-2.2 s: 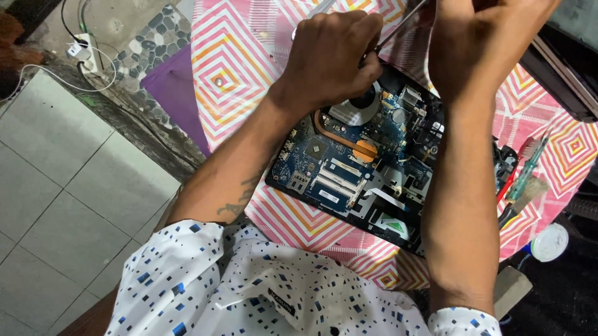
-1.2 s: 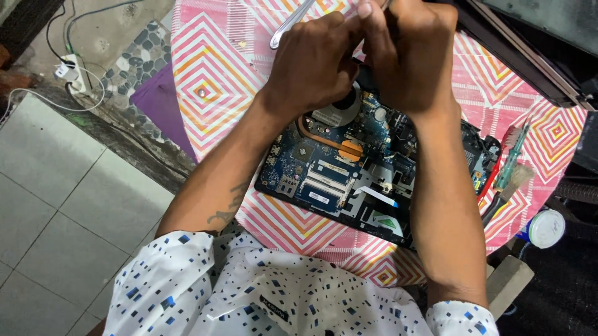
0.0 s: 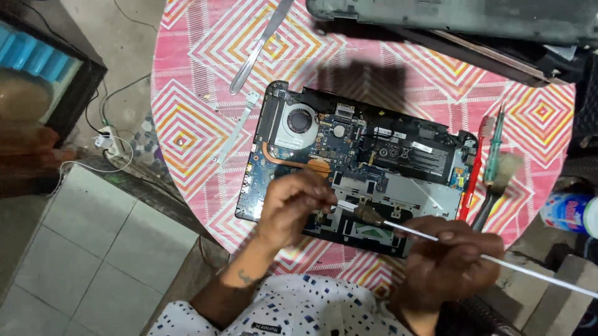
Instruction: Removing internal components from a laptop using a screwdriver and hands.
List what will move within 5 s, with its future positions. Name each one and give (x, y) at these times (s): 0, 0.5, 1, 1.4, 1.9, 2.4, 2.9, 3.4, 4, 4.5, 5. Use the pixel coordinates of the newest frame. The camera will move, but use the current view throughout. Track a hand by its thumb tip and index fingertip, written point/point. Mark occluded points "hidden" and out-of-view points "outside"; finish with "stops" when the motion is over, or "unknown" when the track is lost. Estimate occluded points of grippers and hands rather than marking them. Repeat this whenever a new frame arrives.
long metal screwdriver: (472, 253) (465, 252) (459, 246) (457, 245) (469, 242) (486, 243) (460, 227) (426, 213) (438, 229) (520, 206) (547, 216)
left hand: (318, 197)/(319, 198) (325, 204)/(321, 190) (324, 202)/(319, 190) (323, 202)/(319, 190) (324, 200)/(319, 186) (332, 207)/(334, 187) (312, 183)/(313, 173) (310, 183)/(315, 170) (308, 181)/(313, 169) (311, 180)/(311, 168) (317, 177)/(318, 167)
right hand: (468, 251)/(454, 242) (461, 246)/(442, 240) (454, 236)/(433, 234) (457, 238)/(436, 235) (425, 231)/(415, 224) (445, 236)/(419, 227) (432, 220)/(414, 216) (398, 205)/(388, 207) (400, 214)/(389, 217) (531, 209)/(522, 205) (556, 219)/(534, 217)

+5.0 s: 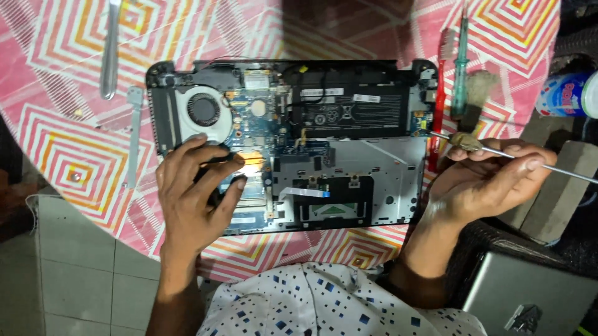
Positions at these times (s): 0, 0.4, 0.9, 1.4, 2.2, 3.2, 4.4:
long metal screwdriver: (523, 161) (565, 177) (557, 182) (553, 178) (524, 166) (511, 161) (536, 171)
right hand: (534, 164)/(509, 161) (562, 173)/(533, 170) (548, 174)/(520, 167) (541, 172)/(516, 163) (536, 166)/(516, 160) (536, 165)/(512, 156) (524, 168)/(506, 160)

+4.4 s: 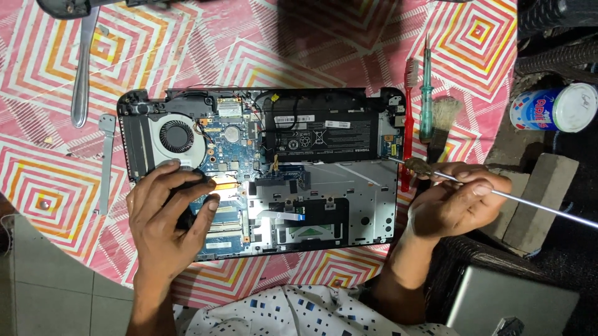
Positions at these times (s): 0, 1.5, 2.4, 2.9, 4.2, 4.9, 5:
long metal screwdriver: (495, 192) (532, 235) (470, 258) (393, 260) (317, 213) (309, 205) (309, 205)
left hand: (213, 199)/(213, 186) (214, 204)/(211, 189) (200, 207)/(202, 202) (199, 207)/(195, 200) (176, 191)/(167, 184) (182, 190)/(165, 186) (182, 189)/(165, 185)
right hand: (483, 191)/(469, 181) (524, 231)/(499, 212) (470, 262)/(461, 245) (390, 261)/(386, 250) (277, 211)/(289, 200) (267, 202)/(275, 199) (266, 201)/(274, 199)

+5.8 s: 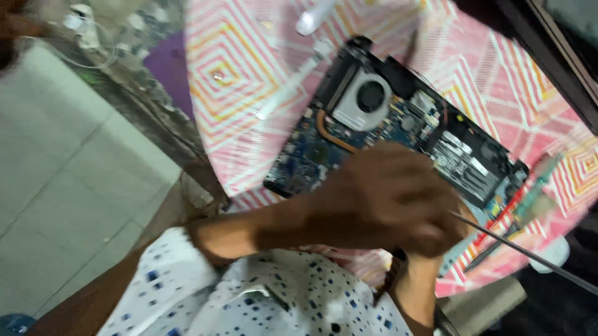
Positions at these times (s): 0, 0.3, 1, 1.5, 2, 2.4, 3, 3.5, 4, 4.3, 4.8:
long metal screwdriver: (486, 231) (481, 225) (467, 206) (463, 210) (466, 214) (457, 215) (456, 216) (506, 228) (513, 228) (512, 227) (511, 220)
left hand: (444, 225)/(450, 208) (459, 238)/(484, 225) (451, 220)/(474, 211) (450, 224)/(487, 213) (445, 226)/(479, 216) (444, 227)/(461, 210) (440, 222)/(462, 212) (429, 152)/(438, 147) (384, 186)/(391, 172) (391, 187)/(394, 179) (405, 193)/(403, 187)
right hand: (422, 194)/(419, 193) (457, 223)/(466, 216) (433, 186)/(427, 196) (430, 185)/(428, 197) (422, 188)/(419, 206) (418, 188)/(418, 200) (412, 194)/(414, 193) (427, 192)/(413, 191) (461, 207)/(443, 201) (468, 208)/(450, 201) (482, 208)/(461, 206)

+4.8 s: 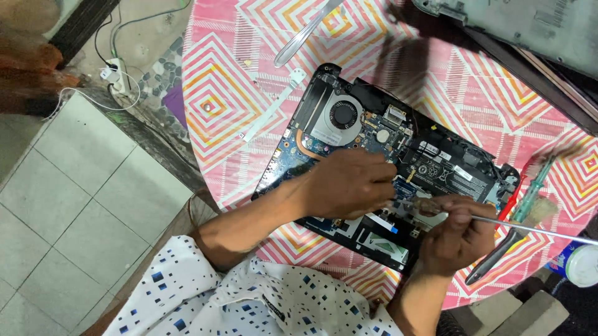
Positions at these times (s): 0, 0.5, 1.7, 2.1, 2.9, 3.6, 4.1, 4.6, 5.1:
long metal screwdriver: (495, 221) (513, 227) (523, 228) (519, 227) (512, 226) (512, 231) (514, 233) (525, 237) (525, 236)
left hand: (388, 200)/(386, 194) (398, 201)/(395, 194) (373, 164)/(370, 156) (336, 125)/(348, 109) (338, 122)/(333, 112) (336, 106)/(311, 126) (331, 115)/(341, 113) (332, 99)/(309, 128) (332, 96)/(310, 128)
right hand: (464, 211)/(448, 211) (481, 215)/(456, 217) (473, 212)/(448, 209) (472, 213)/(449, 208) (459, 207)/(440, 203) (467, 212)/(445, 208) stops

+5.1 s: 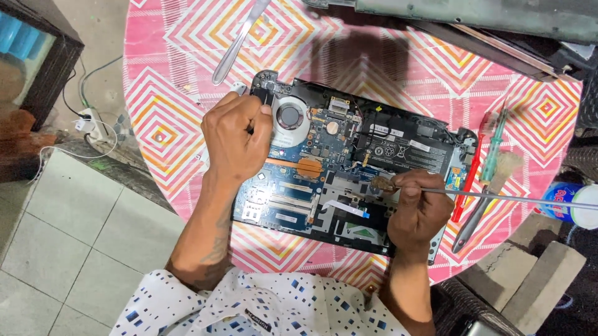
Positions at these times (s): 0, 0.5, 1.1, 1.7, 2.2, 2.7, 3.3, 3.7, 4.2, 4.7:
left hand: (262, 102)/(250, 137) (263, 103)/(257, 134) (266, 116)/(285, 106) (257, 114)/(252, 132) (255, 113)/(252, 132) (266, 116)/(277, 119) (269, 118)/(288, 109) (274, 119)/(286, 117) (256, 113)/(254, 132) (269, 118)/(287, 111)

